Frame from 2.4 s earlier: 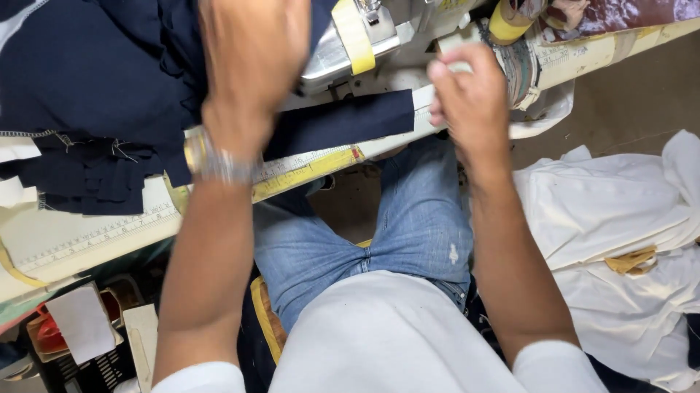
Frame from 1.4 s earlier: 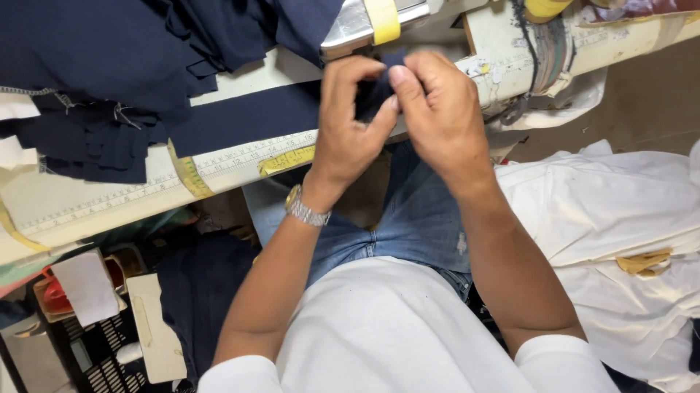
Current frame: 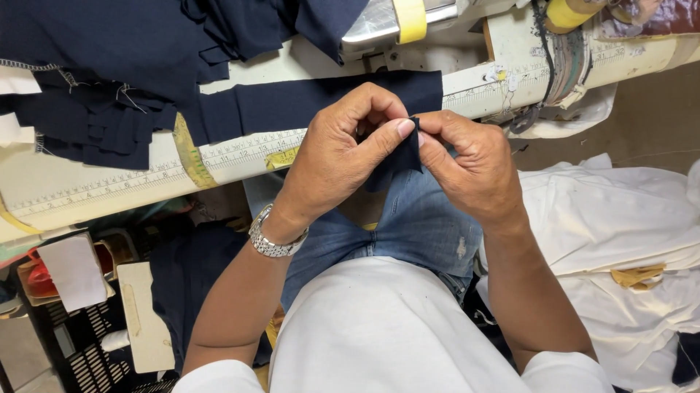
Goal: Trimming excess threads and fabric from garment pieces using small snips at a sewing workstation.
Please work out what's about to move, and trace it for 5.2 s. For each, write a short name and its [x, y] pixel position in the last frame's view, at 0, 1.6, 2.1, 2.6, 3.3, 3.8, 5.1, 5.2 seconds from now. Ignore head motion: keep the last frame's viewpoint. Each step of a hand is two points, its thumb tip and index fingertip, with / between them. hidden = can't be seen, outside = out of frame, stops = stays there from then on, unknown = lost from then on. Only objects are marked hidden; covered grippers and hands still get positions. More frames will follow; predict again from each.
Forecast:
navy fabric strip: [301, 105] [327, 100] [370, 103] [384, 147] [400, 161] [398, 157] outside outside
right hand: [419, 136]/[404, 129] [429, 80]/[444, 69] [565, 64]/[566, 62] [410, 128]/[398, 125] [419, 144]/[408, 138] [416, 149]/[403, 143] outside outside

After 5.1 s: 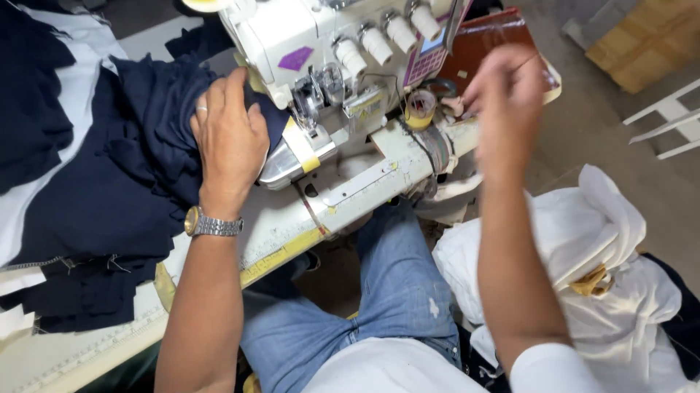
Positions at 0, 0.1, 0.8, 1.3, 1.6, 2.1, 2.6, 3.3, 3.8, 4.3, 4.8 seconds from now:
small thread snips: hidden hidden [535, 55] [299, 112] [291, 102] [315, 234] [335, 220] [317, 260] [309, 290] [278, 298] [280, 255]
navy fabric strip: [271, 116] [267, 117] [231, 174] [231, 174] [231, 174] [247, 318] hidden hidden hidden hidden hidden
bunch of navy fabric pieces: hidden hidden hidden hidden hidden [240, 220] [272, 245] [290, 288] [253, 349] [270, 312] [257, 297]
left hand: [253, 111]/[244, 76] [246, 116]/[239, 73] [233, 98]/[222, 92] [224, 110]/[218, 107] [242, 122]/[237, 117] [283, 263]/[270, 210] [273, 255]/[281, 242] [288, 288]/[285, 260] [250, 343]/[245, 337] [270, 317]/[256, 290] [278, 307]/[265, 296]
right hand: [480, 67]/[477, 64] [528, 7]/outside [523, 65]/[531, 60] [307, 124]/[316, 112] [301, 108]/[308, 110] [313, 237]/[311, 226] [324, 229]/[318, 226] [311, 267]/[310, 258] [307, 294]/[309, 286] [278, 301]/[279, 295] [279, 262]/[278, 251]

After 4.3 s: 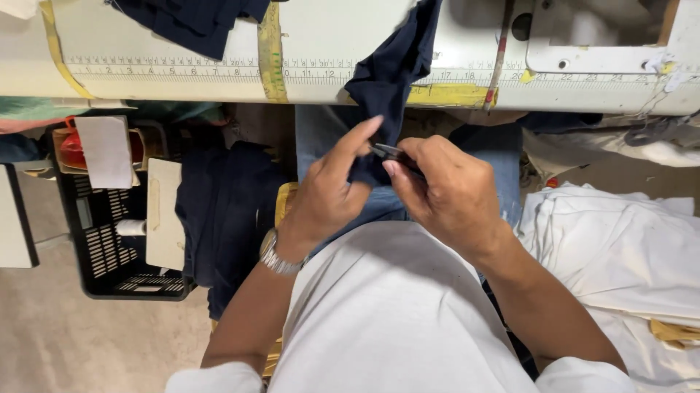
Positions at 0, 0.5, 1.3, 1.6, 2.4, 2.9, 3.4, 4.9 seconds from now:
small thread snips: [396, 156] [428, 105] [439, 48] [414, 100] [462, 14] [439, 31] [443, 123] [437, 110]
bunch of navy fabric pieces: [370, 162] [375, 140] [387, 134] [389, 79] [272, 148] [315, 145] [256, 160] [256, 160]
bunch of navy fabric pieces: hidden hidden hidden hidden hidden [398, 23] [348, 129] [297, 160]
left hand: [367, 168]/[377, 131] [398, 171]/[389, 146] [397, 160]/[389, 123] [409, 112]/[409, 52] [271, 182]/[260, 148] [358, 172]/[352, 143] [356, 122]/[368, 118] [285, 161]/[278, 152]
right hand: [395, 160]/[398, 153] [423, 113]/[430, 98] [439, 54]/[443, 43] [425, 107]/[426, 95] [444, 34]/[465, 21] [403, 51]/[430, 55] [425, 141]/[438, 109] [426, 120]/[445, 108]

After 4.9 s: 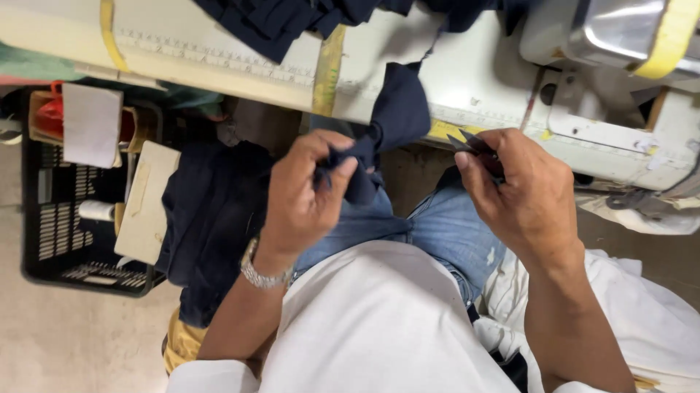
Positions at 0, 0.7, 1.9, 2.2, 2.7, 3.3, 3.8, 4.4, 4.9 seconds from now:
small thread snips: [477, 147] [369, 168] [447, 179] [472, 182] [459, 149] [453, 143] [457, 159] [433, 182] [444, 156]
bunch of navy fabric pieces: [355, 169] [322, 221] [433, 200] [461, 195] [376, 170] [388, 165] [394, 188] [427, 165] [421, 194]
left hand: [345, 168]/[338, 158] [327, 213]/[322, 204] [391, 191]/[399, 183] [429, 208]/[423, 156] [376, 174]/[380, 165] [401, 164]/[413, 151] [403, 197]/[411, 183] [410, 180]/[427, 144] [395, 224]/[404, 196]
right hand: [465, 154]/[484, 147] [372, 177]/[384, 167] unknown

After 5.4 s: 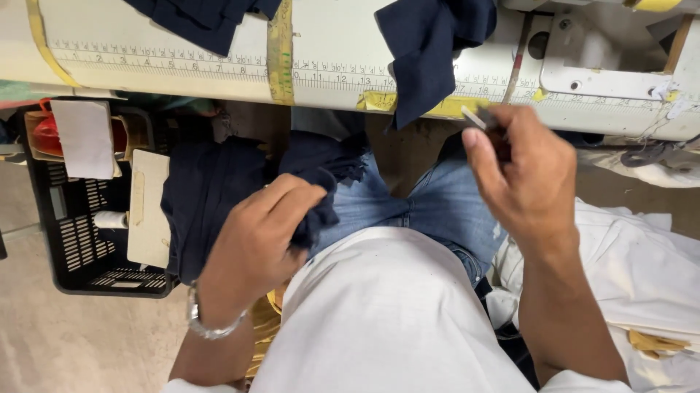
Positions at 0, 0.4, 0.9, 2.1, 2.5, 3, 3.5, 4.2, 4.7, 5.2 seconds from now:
small thread snips: [483, 122] [395, 66] [483, 142] [446, 129] [424, 99] [412, 138] [416, 114] [428, 112] [400, 120] [403, 95]
bunch of navy fabric pieces: [314, 213] [325, 174] [293, 174] stops
bunch of navy fabric pieces: [421, 66] [392, 88] [393, 161] [414, 114] [381, 172] [366, 186] [353, 162] [349, 152] [374, 133] [367, 180]
left hand: [302, 227]/[330, 198] [372, 199]/[362, 162] [393, 151]/[405, 143] [408, 120]/[417, 100] [385, 177]/[389, 163] [372, 187]/[374, 164] [353, 169]/[360, 155] [342, 158]/[352, 136] [364, 139]/[384, 99] [362, 186]/[367, 146]
right hand: [462, 136]/[480, 119] [409, 89]/[419, 74] [442, 145]/[459, 114] [443, 136]/[440, 123] [422, 111]/[435, 96] [404, 148]/[411, 134] [419, 126]/[432, 108] [425, 121]/[436, 111] [406, 132]/[409, 123] [396, 100]/[404, 88]

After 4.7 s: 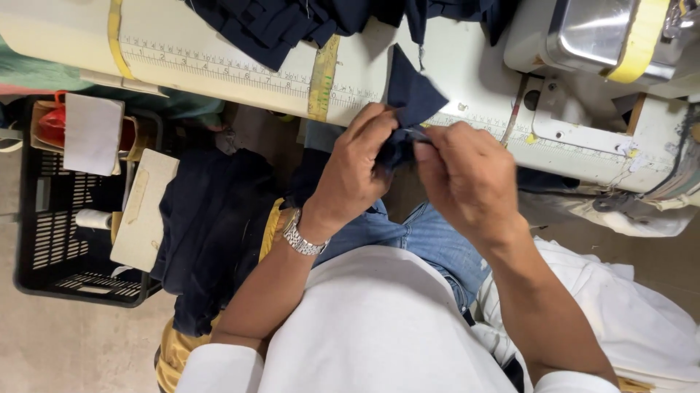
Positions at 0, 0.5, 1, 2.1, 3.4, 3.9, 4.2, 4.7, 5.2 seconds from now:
small thread snips: [419, 135] [422, 117] [456, 118] [401, 148] [433, 120] [419, 118] [403, 111] [471, 124] [471, 131]
bunch of navy fabric pieces: [396, 144] [385, 184] [372, 156] [364, 212] [365, 173] [348, 176] [349, 182] [340, 190] [364, 201]
left hand: [384, 149]/[409, 115] [377, 190]/[390, 153] [356, 165]/[378, 132] [364, 234]/[379, 203] [371, 180]/[376, 158] [352, 185]/[360, 159] [344, 190]/[349, 166] [357, 218]/[375, 188] [424, 74]/[424, 53]
right hand: [423, 146]/[426, 139] [416, 120]/[423, 111] [447, 125]/[459, 126] [404, 158]/[412, 147] [429, 124]/[440, 120] [414, 120]/[435, 122] [410, 112]/[421, 124] [468, 127]/[476, 123] [467, 139]/[474, 128]

